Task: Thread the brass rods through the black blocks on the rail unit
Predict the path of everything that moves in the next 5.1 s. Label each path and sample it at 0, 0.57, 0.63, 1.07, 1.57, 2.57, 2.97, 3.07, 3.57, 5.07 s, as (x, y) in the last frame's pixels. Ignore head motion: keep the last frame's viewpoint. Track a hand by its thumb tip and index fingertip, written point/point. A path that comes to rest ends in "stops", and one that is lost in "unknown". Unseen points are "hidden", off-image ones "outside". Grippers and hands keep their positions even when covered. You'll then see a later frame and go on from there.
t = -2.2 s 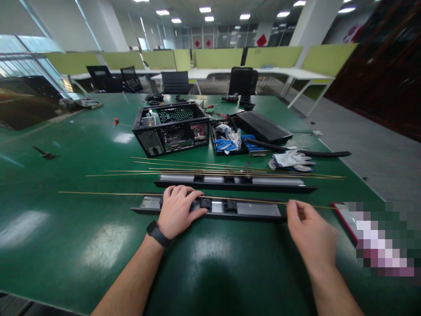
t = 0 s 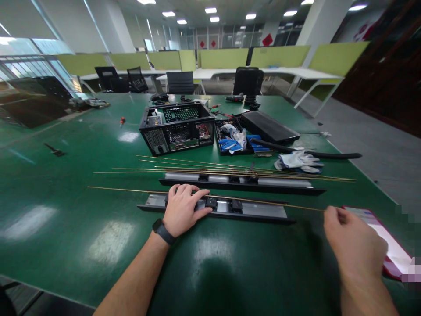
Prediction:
long thin brass rod: (218, 197) (228, 199) (233, 200) (233, 199) (234, 199) (175, 193) (177, 193) (182, 194) (212, 197) (175, 193)
right hand: (331, 208)/(327, 213) (341, 210)/(339, 215) (344, 211)/(343, 215) unknown

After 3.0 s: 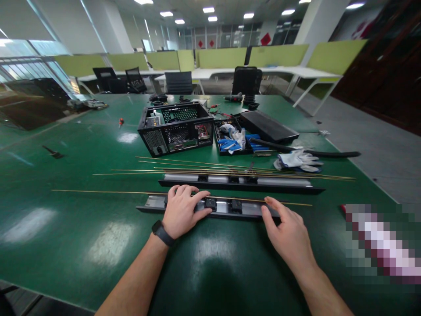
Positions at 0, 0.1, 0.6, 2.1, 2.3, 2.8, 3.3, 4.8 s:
long thin brass rod: (176, 194) (181, 195) (212, 197) (174, 194) (184, 195) (220, 198) (235, 199) (184, 195)
right hand: (265, 208)/(265, 200) (273, 206)/(272, 200) (319, 205)/(318, 206) (265, 207)/(263, 200) (279, 205)/(277, 202) (336, 207)/(334, 210) (349, 210)/(345, 211) (280, 204)/(278, 202)

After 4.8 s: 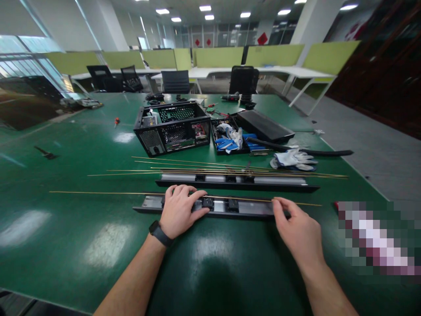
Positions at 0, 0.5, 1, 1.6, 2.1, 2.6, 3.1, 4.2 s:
long thin brass rod: (181, 195) (217, 198) (217, 198) (163, 195) (159, 194) (186, 196) (220, 197) (155, 195)
right hand: (276, 203)/(274, 201) (328, 206)/(322, 211) (330, 206)/(323, 211) (250, 207)/(247, 199) (249, 207)/(247, 197) (288, 203)/(286, 203) (329, 206)/(324, 213) (245, 206)/(244, 198)

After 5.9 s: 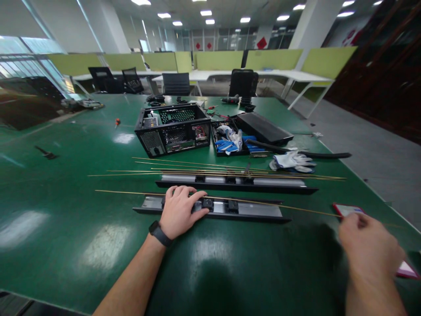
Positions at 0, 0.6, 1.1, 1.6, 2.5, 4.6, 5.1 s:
long thin brass rod: (235, 200) (229, 198) (166, 195) (160, 194) (185, 195) hidden hidden
right hand: (354, 211)/(353, 219) (351, 210)/(341, 215) (260, 207)/(258, 200) (264, 206)/(261, 199) (308, 204)/(303, 204) unknown

